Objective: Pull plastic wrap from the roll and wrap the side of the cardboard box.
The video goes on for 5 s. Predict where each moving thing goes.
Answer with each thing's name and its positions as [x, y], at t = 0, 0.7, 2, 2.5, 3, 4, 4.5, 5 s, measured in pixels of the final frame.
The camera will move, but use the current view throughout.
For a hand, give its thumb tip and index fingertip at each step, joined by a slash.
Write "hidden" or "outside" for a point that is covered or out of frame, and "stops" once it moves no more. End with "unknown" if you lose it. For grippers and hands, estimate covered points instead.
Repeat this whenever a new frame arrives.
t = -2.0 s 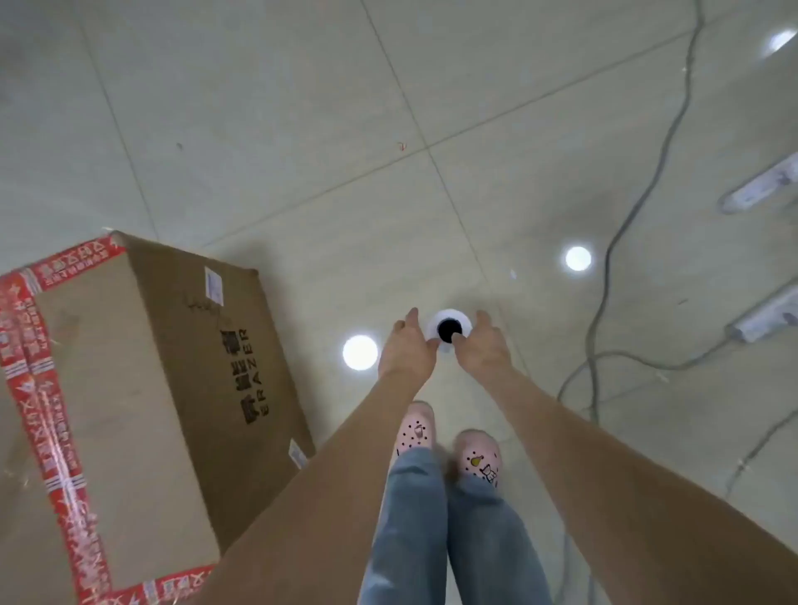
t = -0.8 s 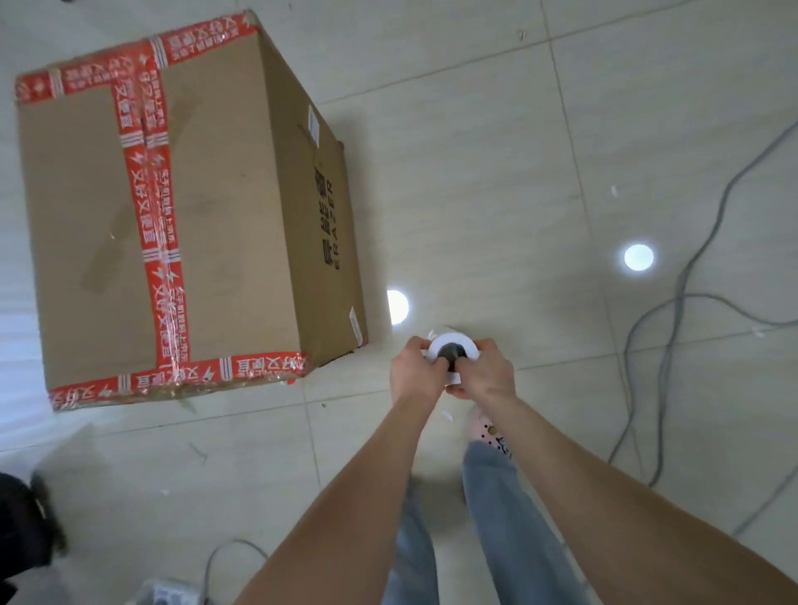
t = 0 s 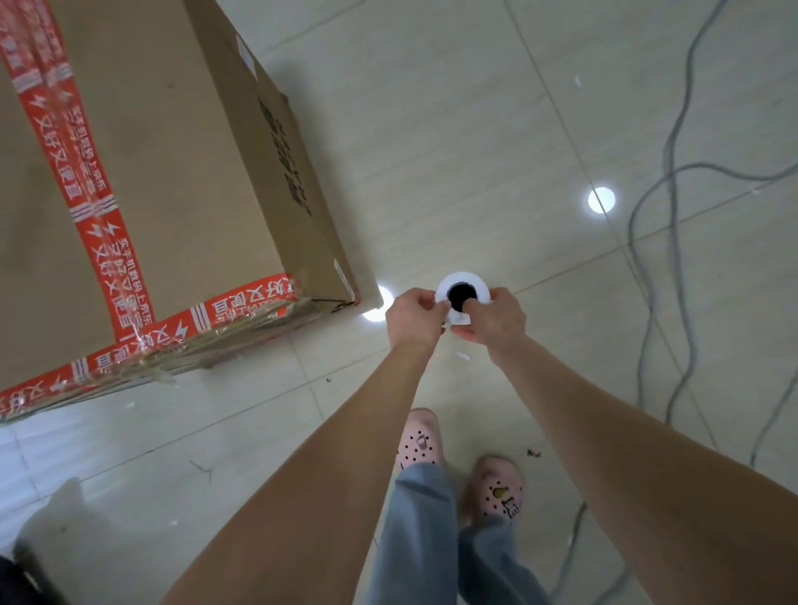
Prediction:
roll of plastic wrap: [461, 299] [463, 304] [446, 342] [448, 353] [448, 359] [447, 371] stops
left hand: [443, 305]/[438, 302] [440, 342]/[437, 318] [411, 284]/[418, 265] [442, 301]/[441, 294] [414, 298]/[411, 291] [404, 299]/[404, 306] [457, 310]/[431, 278] [382, 295]/[387, 293]
right hand: [466, 304]/[470, 299] [483, 331]/[489, 311] [440, 310]/[460, 276] [454, 318]/[460, 296] [451, 319]/[454, 300] [458, 323]/[452, 294] [456, 324]/[463, 296] [424, 317]/[452, 295]

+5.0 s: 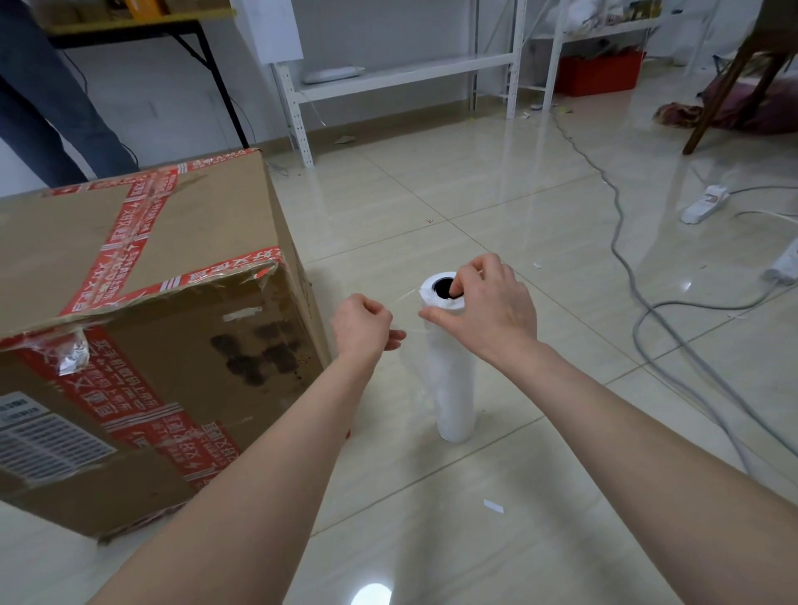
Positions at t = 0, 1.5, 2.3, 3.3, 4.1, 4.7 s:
left hand: [376, 314]/[381, 312] [257, 330]/[269, 339] [206, 329]/[220, 335] [193, 302]/[184, 306] [241, 343]/[290, 322] [243, 348]/[286, 321]
right hand: [421, 307]/[451, 289] [432, 309]/[436, 268] [371, 308]/[383, 258] [294, 292]/[313, 301] [297, 282]/[317, 275] [373, 383]/[361, 415]

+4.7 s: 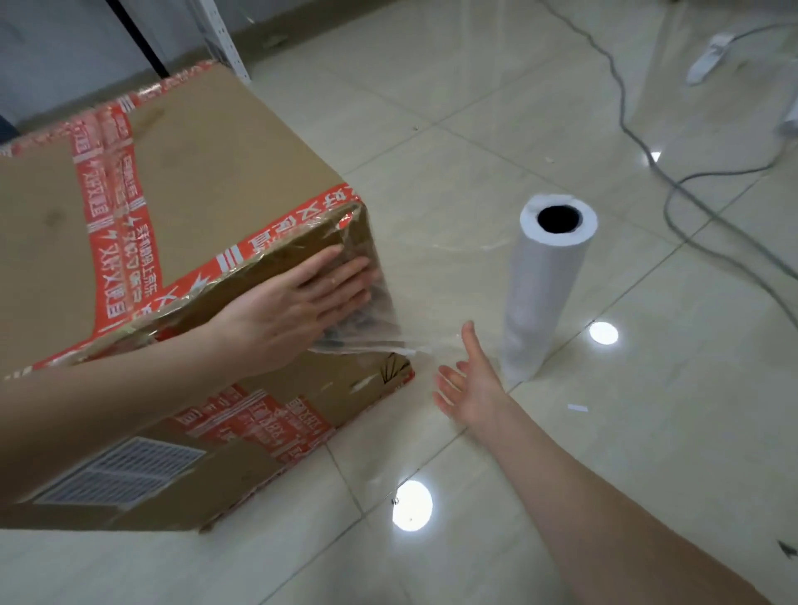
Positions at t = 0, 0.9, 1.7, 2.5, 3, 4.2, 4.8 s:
left hand: [322, 316]/[372, 275] [323, 345]/[375, 300] [318, 353]/[372, 298] [308, 348]/[361, 305] [296, 348]/[344, 300] [379, 389]/[414, 367] [366, 395]/[405, 373]
right hand: [459, 321]/[443, 355] [395, 420]/[391, 426] [395, 402]/[385, 409] [353, 413]/[353, 424] [343, 422]/[343, 436] [444, 407]/[457, 376] [431, 416]/[440, 386]

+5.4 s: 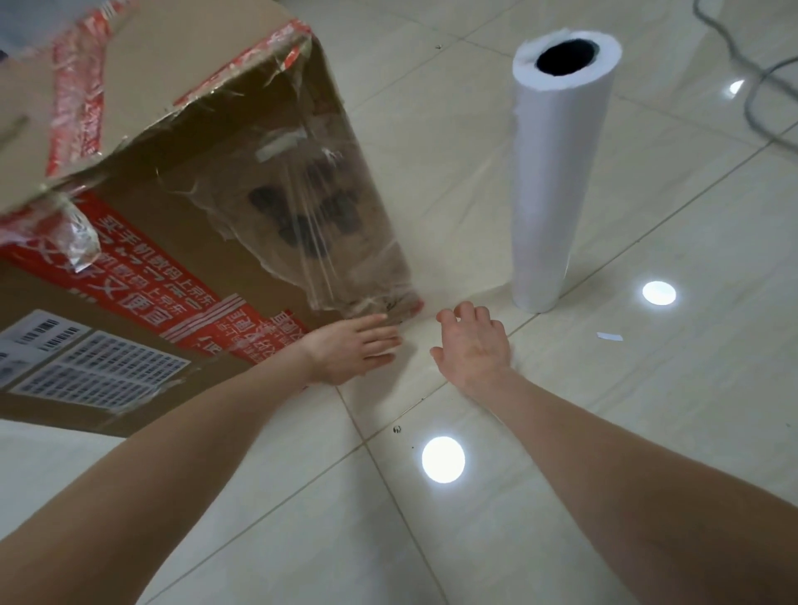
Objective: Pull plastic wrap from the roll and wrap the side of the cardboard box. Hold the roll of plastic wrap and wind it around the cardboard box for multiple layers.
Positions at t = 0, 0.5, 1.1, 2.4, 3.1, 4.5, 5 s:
roll of plastic wrap: [552, 175] [552, 175] [552, 175] [552, 175] [566, 198] [432, 102] [411, 97]
left hand: [367, 365]/[401, 347] [372, 340]/[412, 302] [362, 331]/[403, 313] [445, 195]/[457, 191] [544, 31]/[524, 49] [384, 12]/[388, 19] [376, 5]/[366, 30]
right hand: [432, 340]/[441, 311] [430, 341]/[437, 313] [436, 344]/[443, 316] [488, 188]/[491, 155] [563, 68]/[595, 90] outside/[417, 3] outside

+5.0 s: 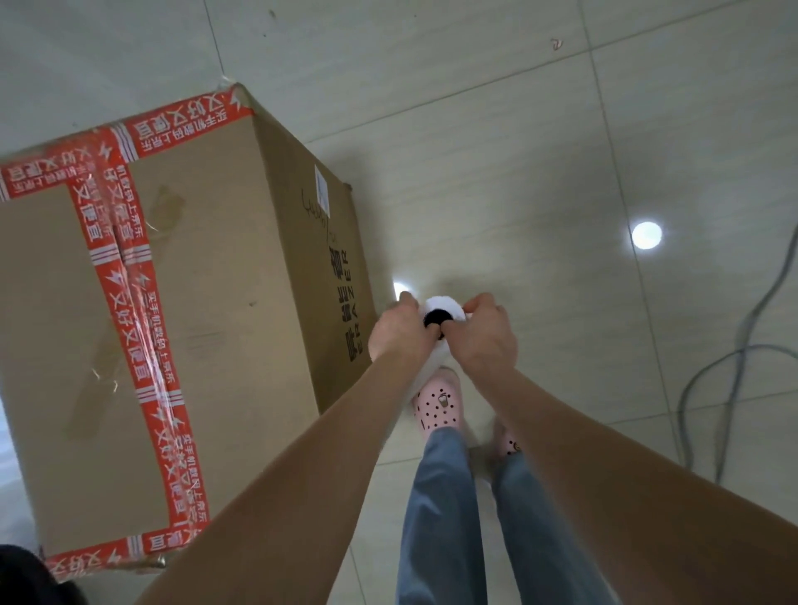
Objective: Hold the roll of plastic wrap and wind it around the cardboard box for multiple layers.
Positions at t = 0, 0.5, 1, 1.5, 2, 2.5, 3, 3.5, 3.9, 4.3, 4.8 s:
roll of plastic wrap: [439, 327] [446, 290] [438, 266] [425, 246] [403, 208] [395, 166] [393, 162] [377, 133] [372, 122] [342, 100] [299, 96]
left hand: [429, 321]/[416, 310] [423, 282]/[420, 283] [416, 247]/[422, 241] [398, 223]/[408, 231] [385, 175]/[372, 180] [368, 132]/[377, 144] [359, 112]/[361, 101] [341, 79]/[333, 84] [333, 64]/[330, 48] [302, 43]/[293, 48] [257, 45]/[252, 59]
right hand: [451, 321]/[468, 308] [453, 277]/[467, 260] [441, 253]/[455, 233] [426, 216]/[421, 203] [400, 170]/[409, 164] [395, 114]/[396, 102] [379, 118]/[401, 118] [366, 69]/[371, 61] [354, 59]/[357, 52] [319, 41]/[338, 38] [275, 28]/[292, 25]

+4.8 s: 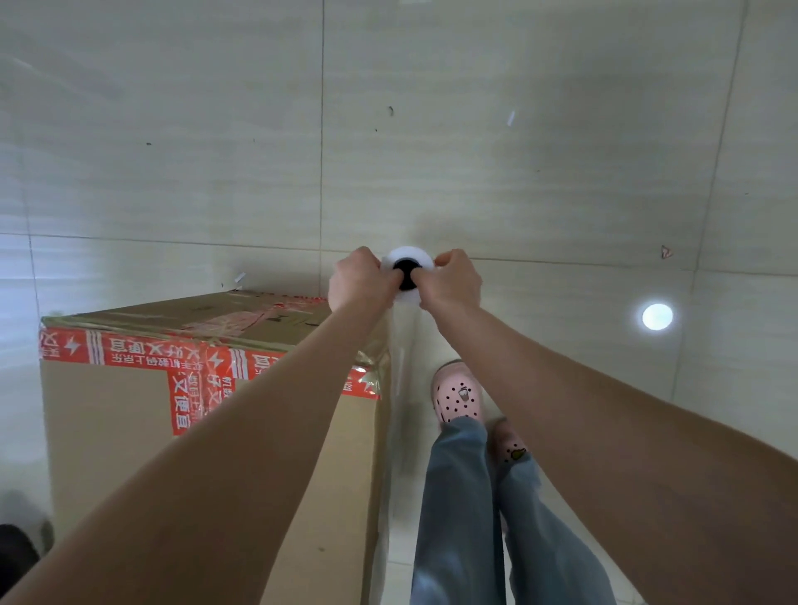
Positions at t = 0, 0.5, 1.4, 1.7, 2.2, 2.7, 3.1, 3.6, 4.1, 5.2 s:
roll of plastic wrap: [407, 274] [389, 267] [342, 233] [307, 211] [273, 199] [219, 219] [188, 206] [157, 207] [113, 229] [81, 254]
left hand: [393, 274]/[382, 279] [370, 244]/[370, 237] [326, 226]/[331, 215] [297, 214]/[296, 228] [260, 208]/[260, 210] [211, 223]/[212, 233] [173, 213]/[178, 219] [136, 212]/[145, 201] [114, 238]/[118, 246] [67, 263]/[73, 252]
right hand: [418, 272]/[433, 261] [393, 253]/[404, 235] [342, 216]/[341, 213] [296, 201]/[325, 187] [271, 186]/[273, 178] [221, 209]/[230, 204] [177, 189]/[182, 180] [150, 194]/[159, 194] [110, 224]/[120, 216] [64, 253]/[73, 241]

